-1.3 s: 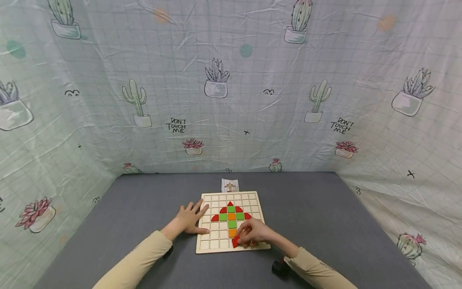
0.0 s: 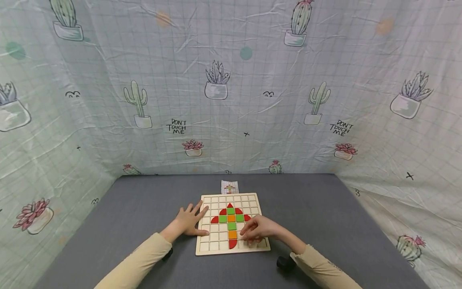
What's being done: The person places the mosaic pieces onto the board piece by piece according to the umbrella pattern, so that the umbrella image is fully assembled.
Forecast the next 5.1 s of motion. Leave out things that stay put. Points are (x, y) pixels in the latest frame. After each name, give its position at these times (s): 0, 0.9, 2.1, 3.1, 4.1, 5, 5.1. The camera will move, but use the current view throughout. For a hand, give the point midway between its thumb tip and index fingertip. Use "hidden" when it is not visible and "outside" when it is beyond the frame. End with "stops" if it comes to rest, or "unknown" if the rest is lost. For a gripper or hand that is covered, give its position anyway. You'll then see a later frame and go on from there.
red quarter-circle mosaic piece: hidden (285, 266) (280, 247) (280, 244) (276, 235) (258, 230) (255, 230)
right hand: (241, 238) (281, 253) (278, 250) (282, 247) (278, 239) (259, 233) (256, 233)

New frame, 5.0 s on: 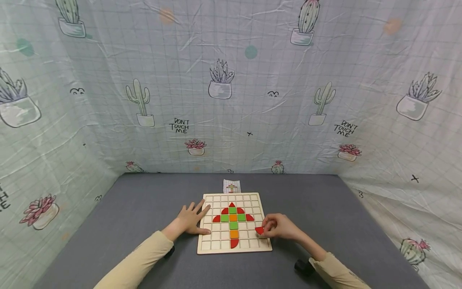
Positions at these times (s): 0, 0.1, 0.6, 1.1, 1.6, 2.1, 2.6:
red quarter-circle mosaic piece: (260, 230) (257, 230) (243, 233) (232, 239) (226, 242) stops
right hand: (261, 234) (258, 234) (245, 236) (234, 242) (228, 246) stops

